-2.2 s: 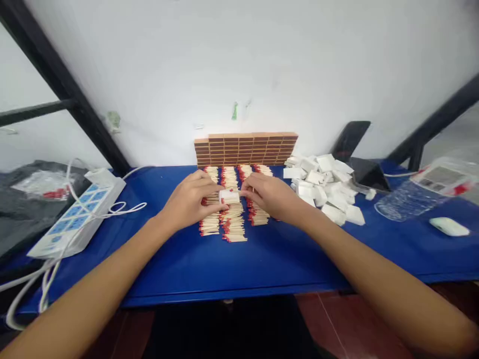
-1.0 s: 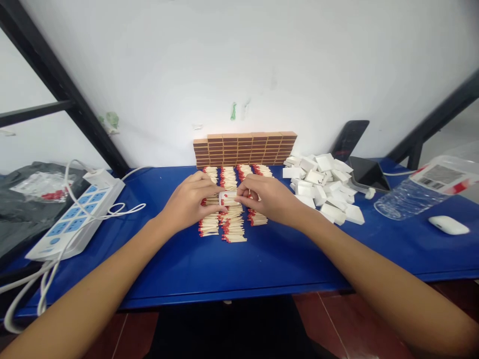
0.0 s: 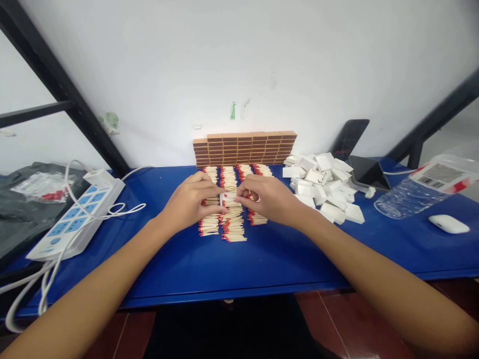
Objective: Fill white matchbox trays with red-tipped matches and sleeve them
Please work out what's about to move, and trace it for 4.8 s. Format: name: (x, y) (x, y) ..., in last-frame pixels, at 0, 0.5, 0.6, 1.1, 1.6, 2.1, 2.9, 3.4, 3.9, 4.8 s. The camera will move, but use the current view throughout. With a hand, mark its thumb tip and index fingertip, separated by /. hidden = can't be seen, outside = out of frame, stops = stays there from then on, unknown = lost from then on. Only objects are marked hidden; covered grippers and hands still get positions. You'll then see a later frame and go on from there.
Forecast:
right hand: (237, 199)/(240, 198) (238, 199)/(241, 199) (238, 199)/(241, 199) (237, 199)/(241, 199) (236, 202)/(239, 200) (238, 212)/(240, 212) (242, 220)/(241, 224) (242, 217)/(240, 222) (240, 219)/(241, 224) (238, 204)/(240, 207)

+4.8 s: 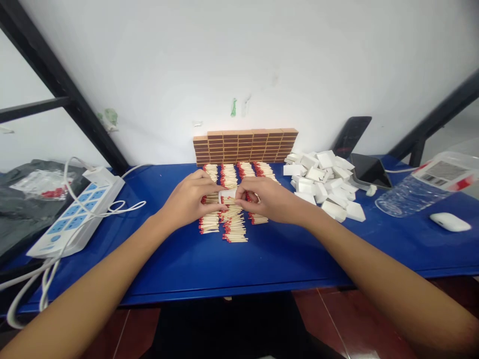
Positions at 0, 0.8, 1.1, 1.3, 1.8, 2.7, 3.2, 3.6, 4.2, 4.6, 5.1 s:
right hand: (238, 202)/(241, 204) (236, 200)/(239, 201) (242, 217)/(239, 220) (243, 219)/(240, 224) (243, 215)/(243, 218) (238, 198)/(239, 200) (236, 210)/(238, 212) (244, 218)/(242, 223) (240, 210)/(241, 211) (240, 199)/(241, 199) (236, 200)/(239, 201)

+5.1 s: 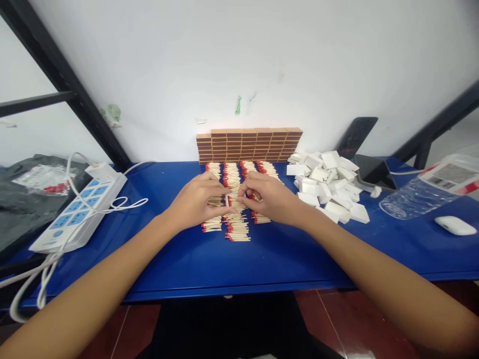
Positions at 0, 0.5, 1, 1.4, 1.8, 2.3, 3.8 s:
left hand: (236, 213)/(234, 194) (231, 206)/(229, 190) stops
right hand: (239, 199)/(242, 200) (248, 219)/(246, 222) (244, 229)/(245, 231) (246, 226)/(246, 227) (243, 226)/(246, 225) (242, 222)/(248, 222) (242, 221)/(243, 223)

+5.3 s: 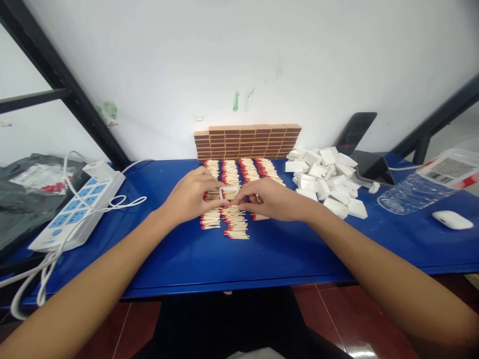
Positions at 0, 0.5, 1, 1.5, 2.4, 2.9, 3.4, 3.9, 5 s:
right hand: (241, 208)/(235, 210) (239, 198)/(238, 199) (239, 197)/(237, 199) (237, 196)/(236, 199) (243, 214)/(243, 217) (241, 208)/(243, 209) (243, 194)/(244, 195) (241, 194)/(241, 195) (246, 215)/(244, 218)

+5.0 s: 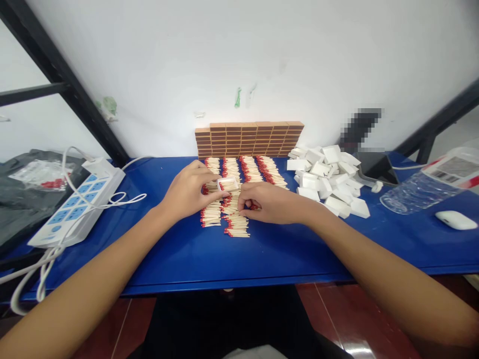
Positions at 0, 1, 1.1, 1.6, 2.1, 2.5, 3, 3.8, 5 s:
left hand: (229, 194)/(222, 182) (230, 196)/(224, 182) (230, 196)/(224, 183) (232, 202)/(229, 187) (234, 204)/(232, 187) (234, 205)/(232, 186) (232, 198)/(227, 184) stops
right hand: (246, 213)/(244, 216) (246, 213)/(246, 218) (247, 213)/(247, 218) (239, 196)/(241, 197) (239, 196)/(241, 198) (239, 195)/(241, 197) (240, 193)/(242, 194) (246, 233)/(244, 232) (247, 220)/(245, 221)

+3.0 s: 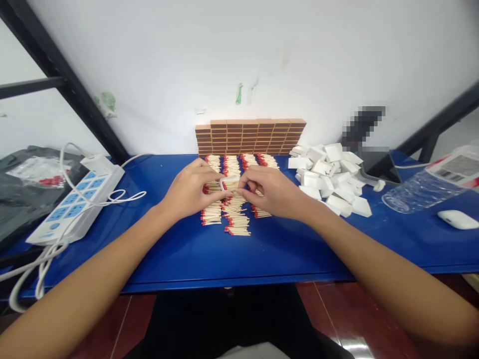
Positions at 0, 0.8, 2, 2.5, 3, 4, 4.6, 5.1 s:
right hand: (241, 191)/(243, 192) (246, 231)/(245, 230) (247, 218)/(245, 219) (242, 209)/(242, 208) (242, 189)/(242, 191) (242, 188)/(245, 190) (250, 235)/(246, 232) (249, 231)/(246, 234)

